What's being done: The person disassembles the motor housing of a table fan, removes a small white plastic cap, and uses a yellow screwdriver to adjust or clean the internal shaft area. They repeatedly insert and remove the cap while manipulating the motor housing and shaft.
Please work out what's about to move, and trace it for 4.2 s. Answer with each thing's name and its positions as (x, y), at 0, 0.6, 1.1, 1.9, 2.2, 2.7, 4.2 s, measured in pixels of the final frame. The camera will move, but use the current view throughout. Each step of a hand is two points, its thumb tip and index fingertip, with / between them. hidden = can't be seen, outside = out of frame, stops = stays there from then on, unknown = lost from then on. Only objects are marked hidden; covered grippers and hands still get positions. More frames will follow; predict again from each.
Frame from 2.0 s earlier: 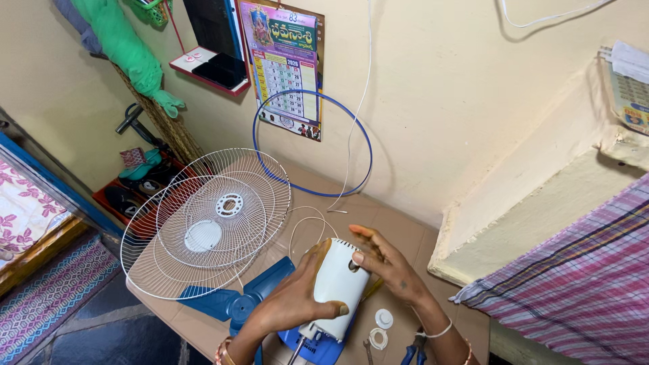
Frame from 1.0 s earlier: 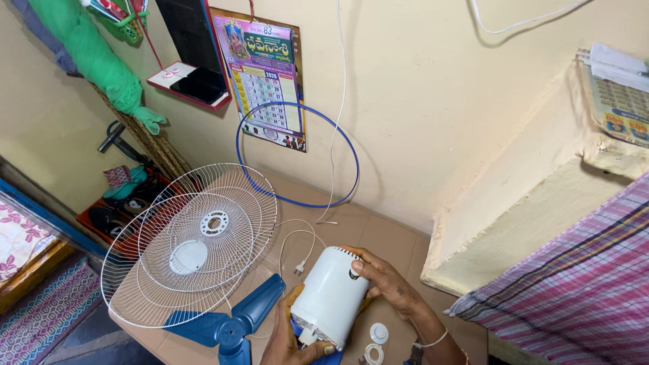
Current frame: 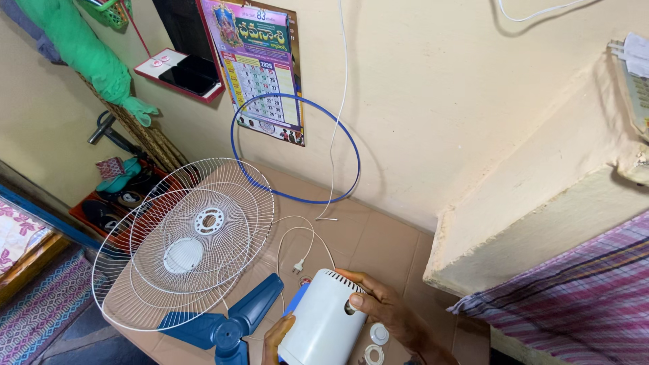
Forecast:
white table fan motor housing: (323, 319) (324, 323) (328, 309) (333, 288) (337, 290) (333, 312) (340, 297)
small white plastic knob cap: (351, 307) (354, 294) (357, 284) (363, 274) (385, 276) (365, 298) (350, 274)
left hand: (313, 346)/(286, 316) (307, 345)/(288, 321) (317, 355)/(285, 298) (310, 356)/outside (313, 356)/(326, 364) (310, 350)/(300, 328) (350, 313)/(340, 252)
right hand: (353, 295)/(339, 277) (352, 302)/(338, 278) (368, 268)/(344, 262) (365, 284)/(362, 264) (385, 274)/(380, 258) (373, 297)/(374, 283) (371, 292)/(350, 274)

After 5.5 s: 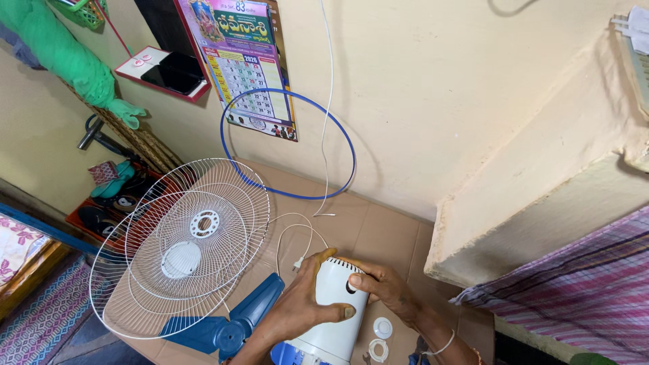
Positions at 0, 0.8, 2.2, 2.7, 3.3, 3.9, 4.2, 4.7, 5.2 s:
left hand: (347, 315)/(330, 252) (342, 306)/(320, 250) (325, 280)/(340, 273) (326, 278)/(338, 280) (319, 284)/(322, 288) (322, 291)/(324, 282) (322, 296)/(324, 277) (321, 290)/(323, 286) (335, 285)/(309, 244)
right hand: (352, 276)/(335, 267) (351, 280)/(339, 262) (356, 275)/(350, 273) (358, 276)/(348, 272) (360, 273)/(346, 264) (355, 270)/(346, 272) (356, 270)/(347, 274) (358, 271)/(346, 270) (362, 267)/(351, 266)

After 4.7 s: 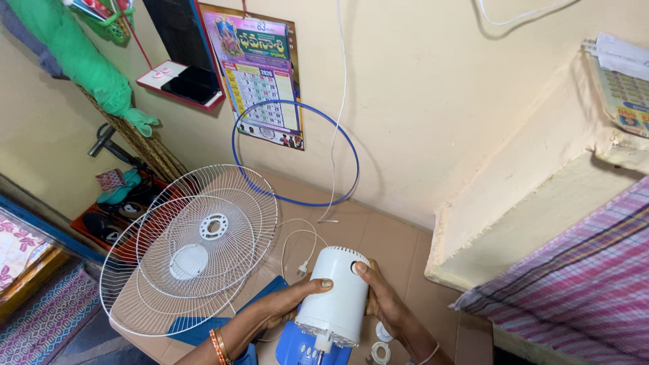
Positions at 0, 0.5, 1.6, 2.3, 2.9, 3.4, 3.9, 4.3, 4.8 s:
white table fan motor housing: (335, 293) (338, 287) (334, 293) (335, 297) (337, 301) (335, 305) (337, 310) (337, 314) (336, 316)
small white plastic knob cap: hidden hidden hidden (356, 274) (363, 278) (353, 283) (351, 287) (350, 291) (355, 292)
left hand: (328, 280)/(328, 282) (342, 274)/(316, 241) (350, 291)/(332, 241) (354, 294)/(335, 244) (356, 302)/(333, 247) (352, 315)/(330, 258) (351, 322)/(328, 263) (352, 324)/(328, 262) (352, 328)/(328, 263)
right hand: (362, 262)/(350, 264) (366, 258)/(355, 260) (357, 261)/(350, 264) (367, 277)/(352, 265) (375, 290)/(361, 272) (382, 298)/(356, 283) (375, 306)/(352, 288) (366, 309)/(354, 294) (354, 307)/(370, 295)

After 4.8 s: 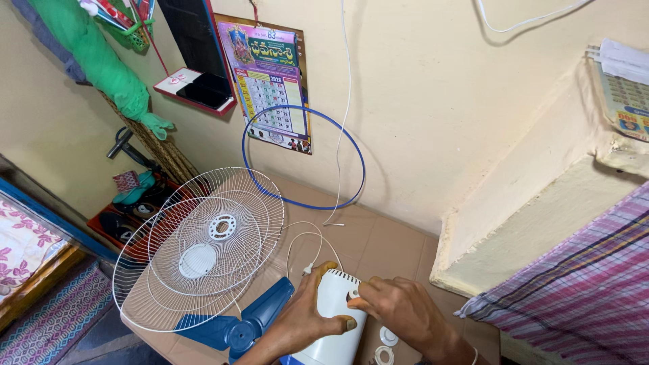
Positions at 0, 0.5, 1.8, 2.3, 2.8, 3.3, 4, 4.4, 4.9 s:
white table fan motor housing: (336, 316) (331, 328) (331, 339) (327, 344) (323, 345) (342, 297) (348, 295) stops
small white plastic knob cap: (354, 294) (343, 307) (345, 326) (340, 320) (330, 334) (347, 302) (366, 271) (368, 272) (364, 263)
left hand: (350, 328)/(329, 265) (347, 341)/(324, 273) (346, 355)/(326, 283) (343, 363)/(327, 286) (340, 364)/(323, 287) (358, 295)/(343, 244) (363, 315)/(344, 243) stops
right hand: (353, 308)/(369, 297) (367, 318)/(347, 304) (357, 332)/(346, 309) (355, 337)/(351, 319) (363, 341)/(338, 327) (380, 281)/(355, 269) (387, 267)/(368, 259) (381, 269)/(373, 261) (379, 266)/(370, 262)

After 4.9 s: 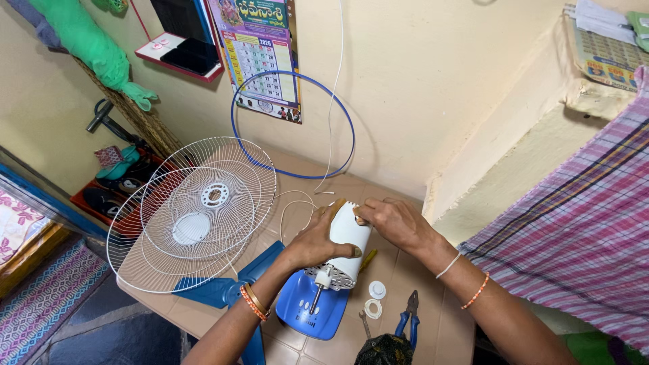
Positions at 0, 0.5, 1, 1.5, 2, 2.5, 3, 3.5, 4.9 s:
left hand: (355, 257)/(339, 199) (350, 239)/(339, 201) (333, 279)/(333, 253) (335, 276)/(330, 253) (336, 281)/(332, 254) (338, 280)/(331, 256) (325, 274)/(321, 252) (317, 266)/(304, 252) (356, 287)/(352, 259)
right hand: (370, 218)/(361, 215) (360, 218)/(364, 207) (358, 263)/(364, 240) (341, 277)/(352, 260) (344, 279)/(356, 260) (342, 279)/(358, 265) (342, 278)/(359, 265) (340, 277)/(361, 266) (349, 282)/(357, 268)

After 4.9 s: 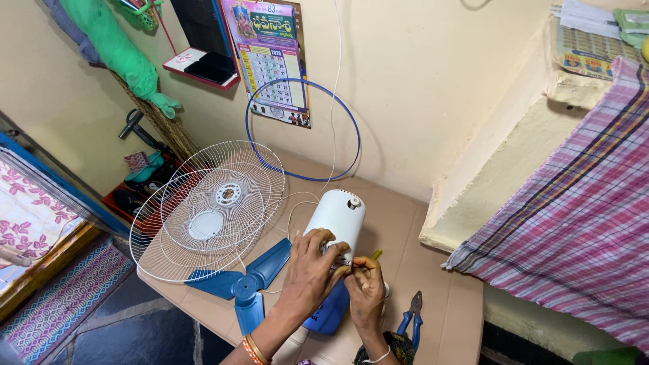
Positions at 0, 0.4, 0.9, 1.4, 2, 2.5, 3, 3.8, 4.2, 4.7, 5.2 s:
white table fan motor housing: (334, 225) (333, 227) (333, 226) (324, 223) (335, 225) (313, 225) (313, 228) (317, 224) stops
left hand: (348, 273)/(345, 246) (344, 271)/(331, 243) (339, 271)/(335, 246) (335, 263)/(337, 255) (337, 267)/(341, 258) (294, 241)/(302, 223) (286, 250)/(293, 231) (299, 266)/(305, 235) (300, 270)/(311, 223) (305, 273)/(315, 202) (303, 270)/(318, 201)
right hand: (347, 274)/(355, 260) (344, 278)/(349, 265) (339, 279)/(346, 265) (326, 275)/(343, 264) (329, 274)/(345, 266) (339, 272)/(353, 260) (329, 252)/(331, 238) (299, 225)/(310, 207) (303, 228)/(307, 209) stops

